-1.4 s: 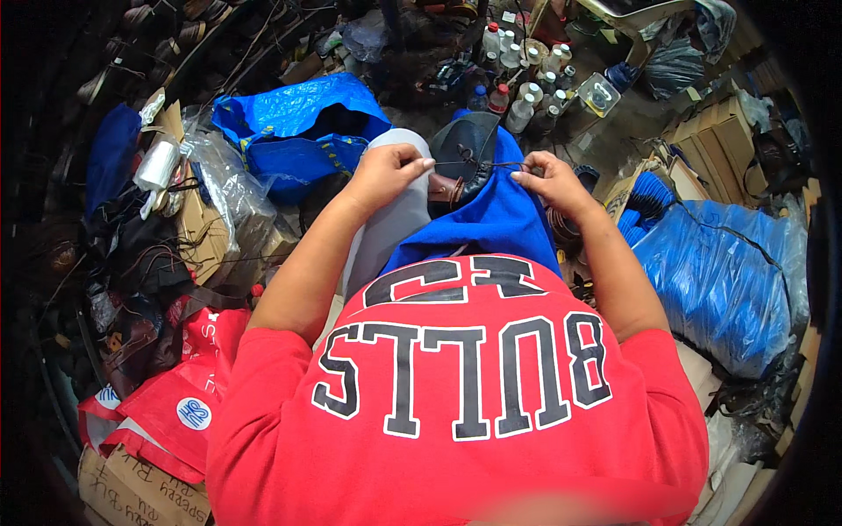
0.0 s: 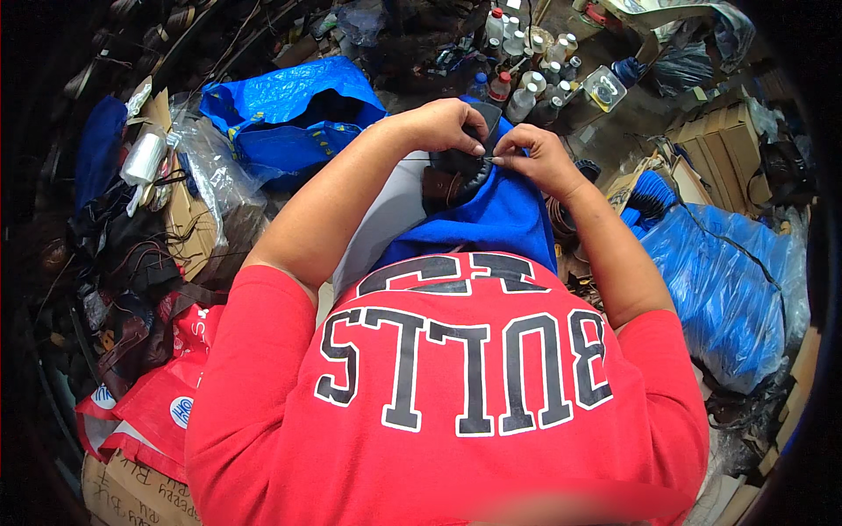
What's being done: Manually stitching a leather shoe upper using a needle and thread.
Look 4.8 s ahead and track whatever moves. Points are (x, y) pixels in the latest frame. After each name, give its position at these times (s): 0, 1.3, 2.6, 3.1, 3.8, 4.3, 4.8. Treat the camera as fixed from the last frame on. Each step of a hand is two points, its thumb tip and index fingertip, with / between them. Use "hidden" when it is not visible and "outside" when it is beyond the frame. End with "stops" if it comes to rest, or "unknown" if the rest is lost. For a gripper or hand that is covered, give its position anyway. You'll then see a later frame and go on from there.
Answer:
metal sewing needle: (491, 159) (511, 166) hidden hidden (516, 187) (499, 168) (505, 168)
long black thread: (493, 164) (446, 155) (511, 187) (511, 187) (500, 182) (507, 189) (516, 192)
left hand: (476, 157)/(477, 143) (393, 162)/(386, 160) (467, 200)/(472, 184) (505, 156)/(502, 131) (507, 157)/(502, 137) (490, 157)/(506, 147) (489, 160)/(506, 148)
right hand: (502, 162)/(500, 155) (513, 163)/(521, 156) (498, 148)/(510, 138) (624, 201)/(622, 190) (524, 200)/(540, 202) (526, 181)/(514, 172) (521, 178)/(512, 166)

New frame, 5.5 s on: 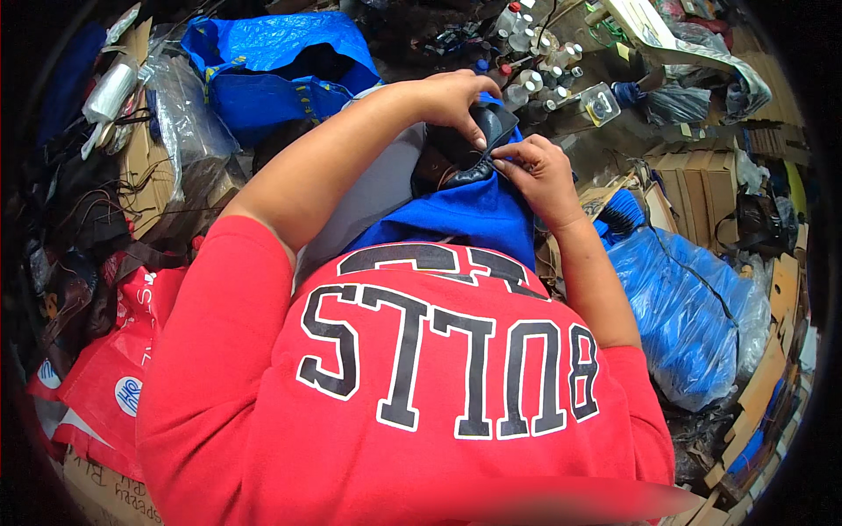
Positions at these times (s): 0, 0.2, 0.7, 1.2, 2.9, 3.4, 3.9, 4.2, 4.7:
black and brown leather shoe: (463, 147) (464, 146) (475, 139) (478, 138) (476, 144) (473, 146) (476, 141) (485, 143) (473, 141)
metal sewing needle: (492, 156) (493, 159) (494, 156) (494, 157) (490, 153) (490, 158) (507, 159) (515, 162) (494, 150)
long black thread: (501, 176) (498, 174) (505, 175) (506, 175) (498, 169) (497, 169) (503, 170) (524, 173) (498, 163)
left hand: (475, 136)/(494, 100) (447, 123)/(468, 111) (453, 143)/(468, 140) (456, 146)/(471, 145) (467, 157)/(473, 147) (473, 149)/(471, 143) (468, 151)/(468, 145) (474, 156)/(473, 151) (461, 153)/(460, 146)
right hand: (502, 167)/(499, 155) (506, 178)/(501, 164) (513, 172)/(500, 158) (515, 167)/(501, 157) (504, 174)/(495, 156) (496, 162)/(500, 159) (521, 183)/(524, 182) (556, 149)/(558, 148) (513, 165)/(507, 157)

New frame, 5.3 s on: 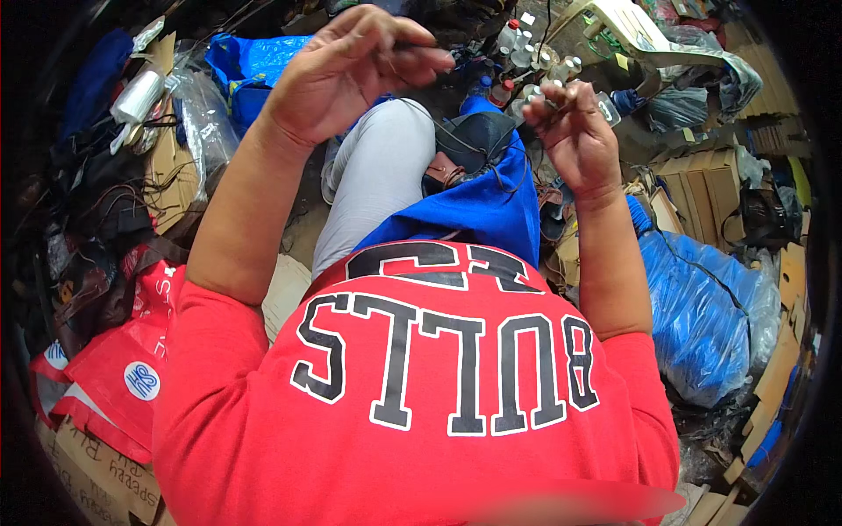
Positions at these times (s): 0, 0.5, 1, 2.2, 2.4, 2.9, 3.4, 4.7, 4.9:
metal sewing needle: (537, 108) hidden hidden (502, 158) (498, 160) (493, 163) hidden (567, 214) (559, 204)
long black thread: (487, 151) (485, 166) (498, 166) (514, 181) (512, 183) (507, 181) hidden (495, 157) (503, 162)
left hand: (366, 21)/(384, 38) (112, 86)/(108, 81) (420, 144)/(427, 121) (489, 155)/(490, 145) (490, 156)/(490, 147) (479, 159)/(499, 153) (473, 157)/(495, 140) (359, 53)/(367, 70) (465, 114)/(462, 93)
right hand: (592, 95)/(570, 97) (695, 229)/(694, 221) (533, 181)/(533, 159) (520, 161)/(513, 152) (511, 165)/(507, 157) (511, 175)/(502, 165) (506, 162)/(499, 161) (575, 211)/(570, 203) (548, 164)/(547, 158)

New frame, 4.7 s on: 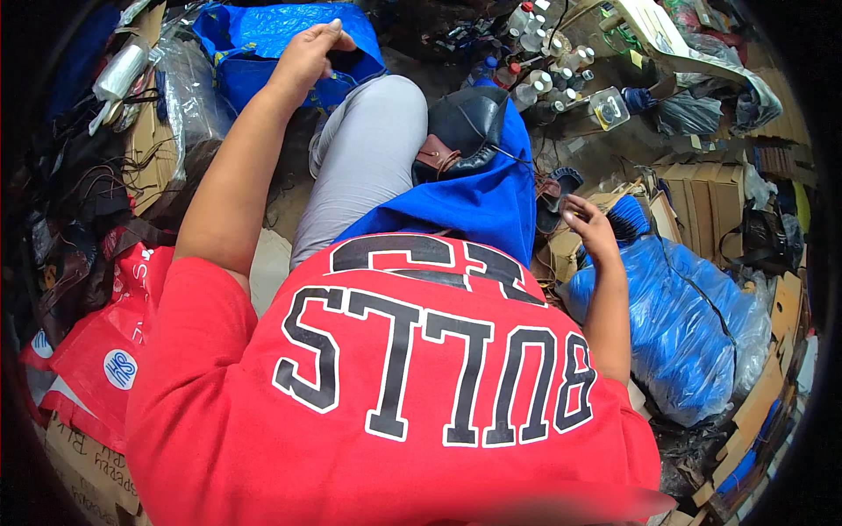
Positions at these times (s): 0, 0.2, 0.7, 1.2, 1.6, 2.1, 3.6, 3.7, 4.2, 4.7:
metal sewing needle: (563, 210) (556, 200) (529, 162) (503, 148) (503, 147) (502, 145) stops
long black thread: (493, 146) (501, 151) (510, 159) (511, 167) (511, 168) (514, 165) (509, 164) stops
left hand: (353, 25)/(362, 43) (465, 98)/(463, 74) (504, 135)/(497, 112) (484, 134)/(503, 129) (488, 135)/(506, 130) (486, 138)/(508, 125) (456, 136)/(470, 133) (457, 136)/(471, 133) (461, 140)/(474, 135) (461, 145)/(478, 134)
right hand: (573, 209)/(568, 199) (549, 159)/(549, 152) (533, 183)/(542, 187) (525, 162)/(516, 151) (522, 158)/(515, 146) (516, 156)/(507, 144) (520, 158)/(504, 144) (520, 156)/(503, 143) (519, 155)/(503, 145) (510, 157)/(502, 140)

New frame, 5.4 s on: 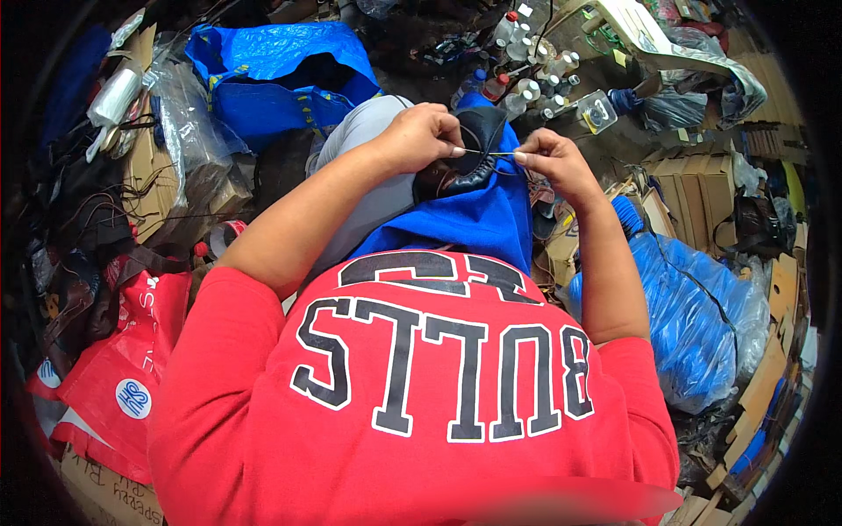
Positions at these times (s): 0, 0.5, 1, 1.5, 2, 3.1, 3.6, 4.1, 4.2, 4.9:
metal sewing needle: (500, 154) (510, 155) (491, 147) (598, 129) hidden (607, 195) (500, 147) (491, 157) (490, 157) (483, 155)
long black thread: (503, 171) (524, 175) (499, 166) (493, 150) (467, 146) (469, 148) (507, 161) (501, 168) stops
left hand: (461, 153)/(459, 145) (472, 152)/(477, 147) (463, 154)/(466, 149) (363, 88)/(361, 92) (299, 121)/(299, 115) (285, 116)/(286, 116) (482, 147)/(485, 122) (477, 151)/(484, 143) (476, 153)/(486, 146) (469, 154)/(491, 148)
right hand: (510, 161)/(514, 159) (546, 148)/(548, 147) (509, 157)/(505, 152) (606, 138)/(602, 137) (594, 186)/(588, 171) (609, 187)/(605, 195) (513, 153)/(508, 143) (502, 165)/(497, 156) (502, 166)/(497, 157) (512, 169)/(494, 163)

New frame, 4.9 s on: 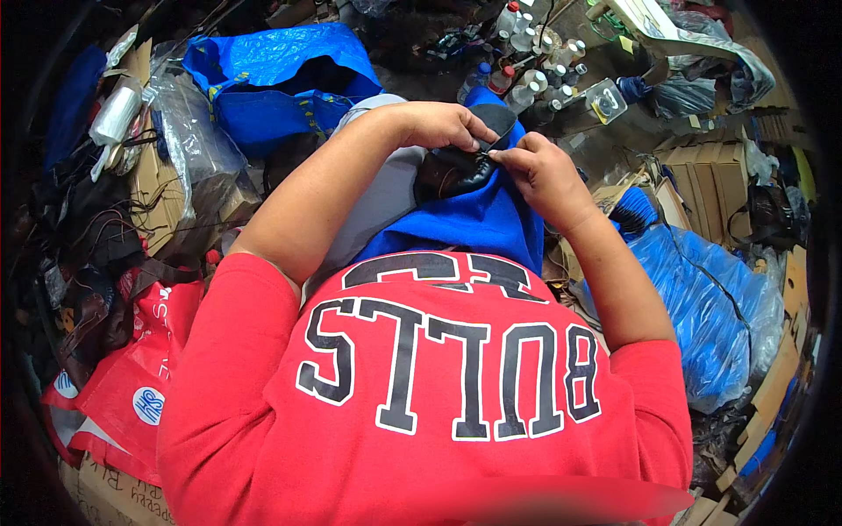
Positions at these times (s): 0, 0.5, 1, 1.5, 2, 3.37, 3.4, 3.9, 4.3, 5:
black and brown leather shoe: (462, 156) (460, 157) (465, 154) (461, 152) (473, 146) (463, 151) (463, 151) (477, 150) (479, 164) (475, 163)
metal sewing needle: (487, 154) (490, 155) (494, 157) (497, 153) (500, 150) (592, 218) (589, 217) hidden hidden (500, 180)
long black thread: (500, 167) (502, 171) (503, 175) (504, 168) (504, 161) (470, 137) (468, 138) (387, 120) (387, 120) (400, 120)
left hand: (473, 153)/(496, 145) (478, 152)/(493, 141) (474, 150)/(496, 145) (476, 140)/(498, 129) (461, 145)/(462, 114) (344, 86)/(350, 103) (362, 101)/(364, 108) (457, 194)/(468, 175) (497, 152)/(498, 131) (500, 151)/(498, 132)
right hand: (517, 167)/(499, 161) (516, 155)/(503, 153) (515, 175)/(502, 163) (503, 160)/(500, 155) (504, 151)/(505, 154) (589, 201)/(589, 189) (587, 199)/(589, 181) (492, 150)/(514, 138) (493, 169)/(505, 182) (508, 193)/(524, 200)

